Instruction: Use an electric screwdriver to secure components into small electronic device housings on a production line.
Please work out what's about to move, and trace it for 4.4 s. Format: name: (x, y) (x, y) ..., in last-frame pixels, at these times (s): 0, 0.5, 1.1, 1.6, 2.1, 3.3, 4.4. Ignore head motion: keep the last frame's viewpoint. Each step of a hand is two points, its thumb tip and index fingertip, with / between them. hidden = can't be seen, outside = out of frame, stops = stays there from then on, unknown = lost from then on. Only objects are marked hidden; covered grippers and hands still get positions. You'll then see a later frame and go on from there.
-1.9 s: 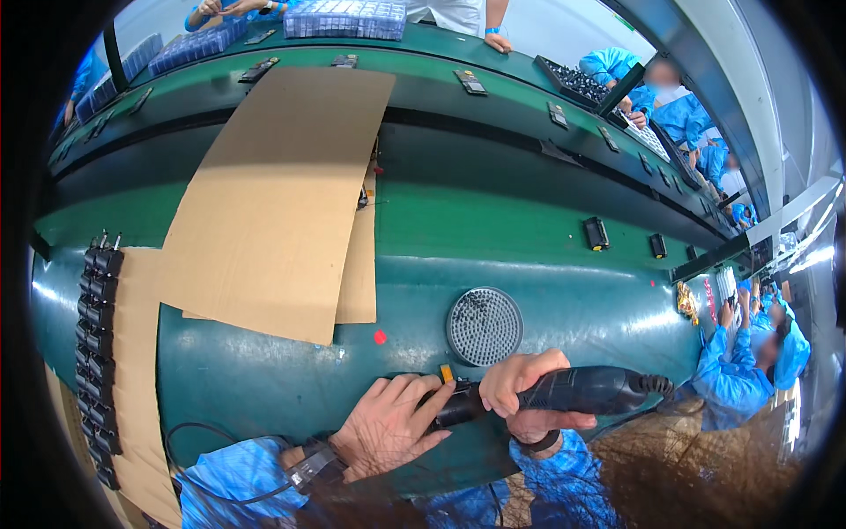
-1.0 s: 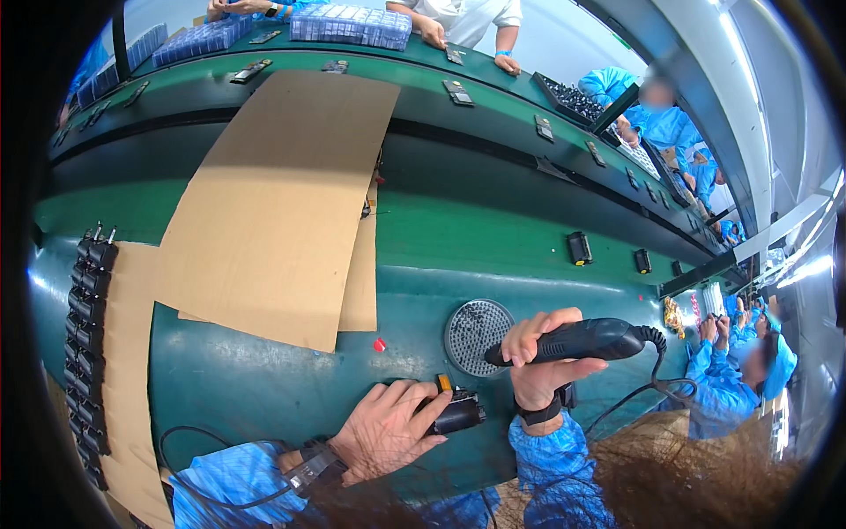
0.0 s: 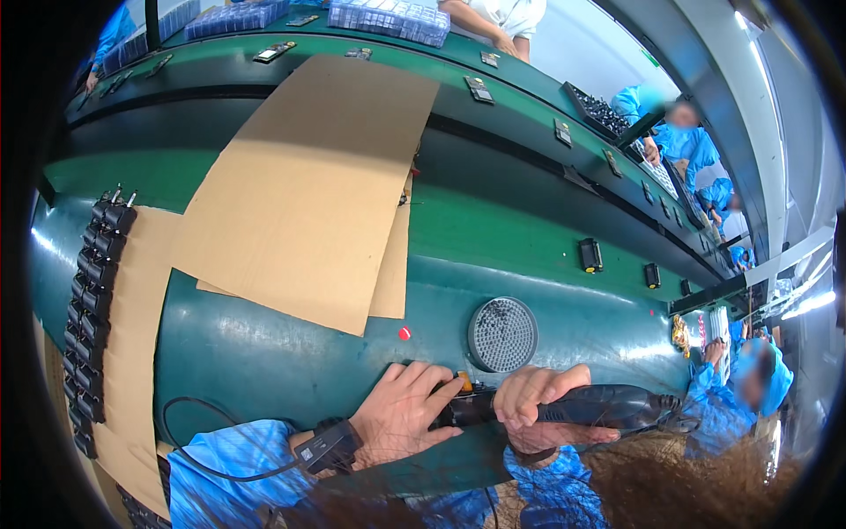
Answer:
black electric screwdriver: (588, 406) (582, 415) (567, 418) (615, 361) (596, 340) stops
black device housing with orange ribbon: (463, 407) (460, 410) (457, 405) (441, 413) (333, 413) (95, 439) (95, 439)
black device housing with orange ribbon: (590, 255) (590, 255) (590, 255) (590, 255) (590, 255) (590, 255) (556, 365)
left hand: (453, 432)/(460, 382) (454, 434)/(462, 382) (452, 426)/(459, 376) (420, 438)/(425, 388) (335, 437)/(348, 388) (233, 435)/(196, 375) (467, 384)/(480, 325)
right hand: (622, 442)/(553, 395) (603, 453)/(537, 400) (599, 448)/(533, 395) (644, 375)/(604, 344) (607, 357)/(572, 322) (601, 365)/(566, 325) (598, 365)/(564, 328)

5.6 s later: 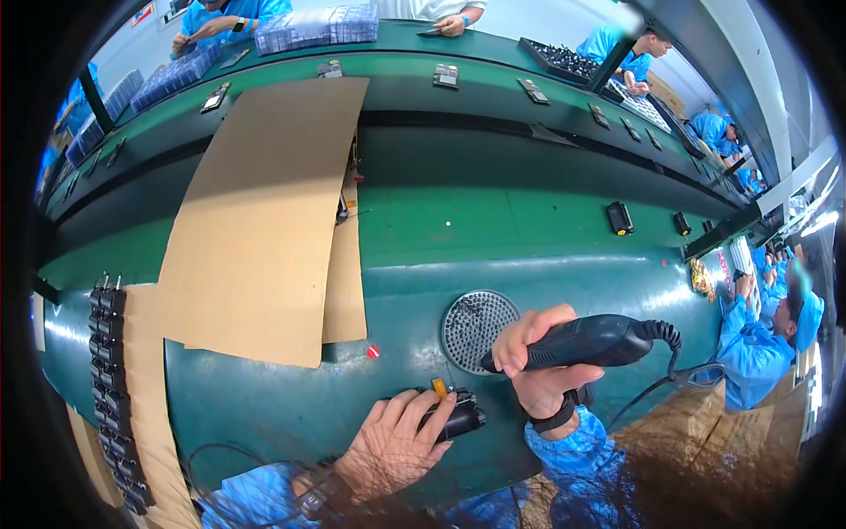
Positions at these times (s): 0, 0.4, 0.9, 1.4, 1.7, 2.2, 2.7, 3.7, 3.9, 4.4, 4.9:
black electric screwdriver: (579, 343) (617, 382) (580, 409) (566, 416) (571, 417) (587, 359) (582, 359) (609, 366) (605, 399) (567, 430) (568, 435)
black device housing with orange ribbon: (453, 417) (445, 419) (431, 421) (430, 421) (433, 420) (438, 416) (440, 412) (431, 419) (430, 421) (416, 423) (415, 422)
right hand: (611, 379)/(531, 330) (668, 417)/(588, 372) (606, 441)/(542, 402) (589, 464)/(511, 407) (606, 454)/(521, 408) (633, 397)/(557, 342) (624, 400)/(548, 342) (658, 404)/(586, 347) (669, 423)/(590, 379) (540, 452)/(525, 421) (594, 476)/(499, 439)

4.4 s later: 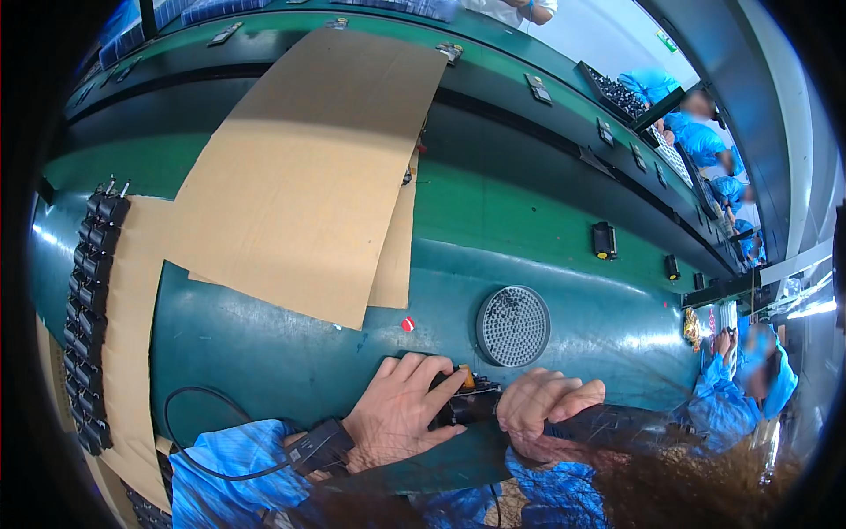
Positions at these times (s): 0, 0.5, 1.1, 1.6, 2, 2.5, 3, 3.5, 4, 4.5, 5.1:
black electric screwdriver: (601, 425) (593, 432) (580, 426) (599, 417) (634, 369) (630, 358) (628, 356) (626, 354) (624, 352) (628, 357) (623, 351)
black device housing with orange ribbon: (467, 403) (463, 403) (458, 404) (467, 419) (507, 458) (354, 486) (115, 487) (100, 449) hidden hidden hidden
black device housing with orange ribbon: (604, 241) (604, 241) (604, 241) (604, 241) (604, 241) (604, 241) (604, 241) (604, 241) (604, 241) (604, 241) (519, 223)
left hand: (456, 429)/(463, 374) (454, 429)/(464, 374) (455, 428)/(463, 372) (454, 423)/(461, 369) (444, 434)/(452, 384) (352, 444)/(367, 400) (135, 489)/(104, 468) (119, 452)/(92, 436) outside outside/(544, 516) (496, 213)/(529, 211)
right hand: (575, 442)/(564, 413) (605, 472)/(534, 429) (599, 470)/(526, 417) (627, 450)/(559, 403) (667, 393)/(629, 357) (636, 375)/(604, 337) (649, 366)/(615, 334) (644, 362)/(614, 330) (645, 365)/(607, 333) (636, 377)/(596, 337) (636, 368)/(590, 331)

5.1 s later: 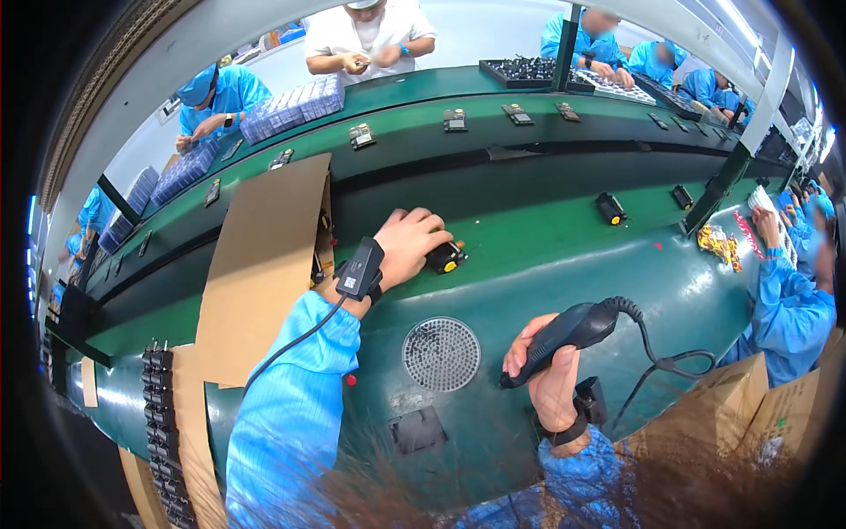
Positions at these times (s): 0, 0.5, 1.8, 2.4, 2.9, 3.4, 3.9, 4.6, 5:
black electric screwdriver: (562, 337) (562, 342) (514, 327) (540, 357) (501, 410) (490, 413) (519, 379) (507, 335) (505, 339)
black device housing with orange ribbon: (443, 255) (415, 429) (428, 423) (425, 423) (418, 422) (414, 422) (417, 422) (417, 421) (409, 421)
left hand: (420, 257)/(449, 239) (420, 446)/(413, 404) (433, 454)/(431, 415) (431, 453)/(432, 412) (428, 452)/(431, 410) (428, 453)/(430, 410) (429, 453)/(430, 412) (430, 453)/(432, 412) (429, 449)/(421, 402)
right hand: (570, 354)/(526, 329) (579, 365)/(532, 332) (551, 356)/(489, 319) (615, 394)/(517, 343) (553, 458)/(462, 403) (526, 463)/(447, 407) (577, 423)/(489, 368) (547, 360)/(486, 322) (559, 369)/(488, 323)

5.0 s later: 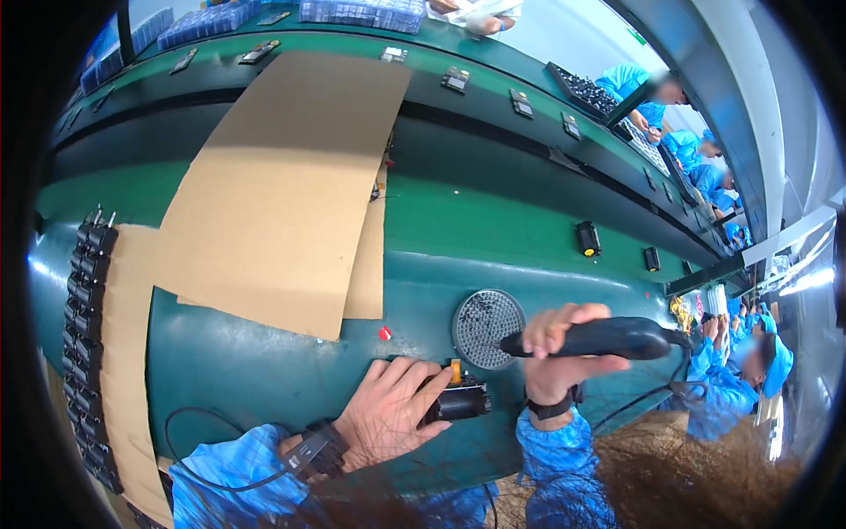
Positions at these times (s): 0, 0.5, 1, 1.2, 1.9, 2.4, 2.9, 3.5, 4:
black electric screwdriver: (592, 339) (577, 411) (572, 411) (561, 412) (628, 363) (629, 361) (618, 357) (606, 353) (594, 349)
black device housing with orange ribbon: (459, 399) (452, 405) (451, 403) (448, 404) (455, 413) (318, 401) (124, 262) (119, 245) (119, 247)
black device housing with orange ribbon: (588, 238) (588, 238) (588, 238) (588, 238) (588, 238) (588, 238) (588, 238) (588, 238) (563, 238)
left hand: (440, 426)/(449, 376) (444, 430)/(449, 379) (445, 428)/(450, 377) (444, 428)/(451, 375) (445, 433)/(448, 385) (320, 438)/(333, 405) (143, 279)/(120, 241) (151, 254)/(132, 207) (521, 235)/(557, 227)
right hand: (635, 373)/(577, 320) (601, 452)/(537, 398) (598, 451)/(524, 394) (581, 458)/(509, 398) (673, 386)/(632, 351) (646, 367)/(613, 340) (645, 368)/(608, 338) (606, 361)/(570, 340) (590, 369)/(562, 334)

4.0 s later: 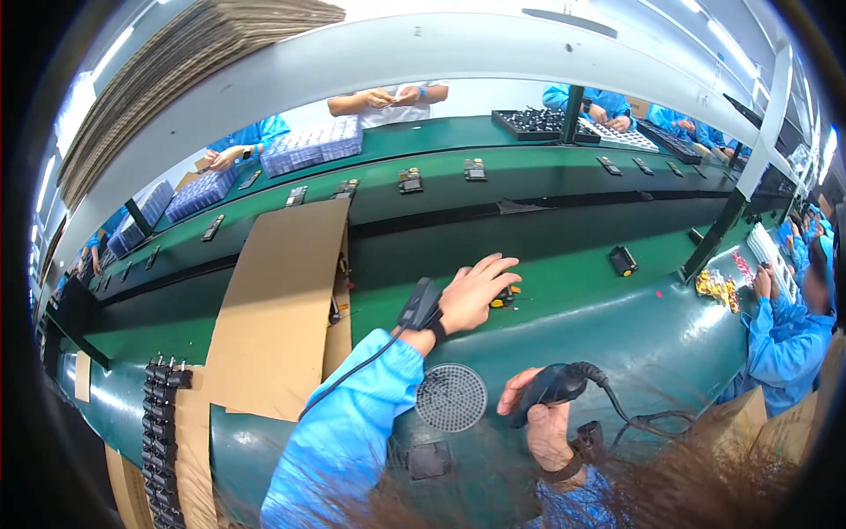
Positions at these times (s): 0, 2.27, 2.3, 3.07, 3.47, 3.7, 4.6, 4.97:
black electric screwdriver: (549, 389) (515, 368) (515, 368) (509, 446) (506, 445) (499, 446) (530, 373) (521, 373)
black device housing with orange ribbon: (500, 294) (434, 459) stops
left hand: (486, 301)/(515, 280) (439, 490)/(442, 451) stops
right hand: (535, 412)/(518, 382) (553, 390)/(493, 362) (551, 391)/(493, 361) (562, 484)/(475, 438) (542, 484)/(473, 437) (536, 487)/(465, 440) (575, 403)/(508, 361) (557, 399)/(499, 361)

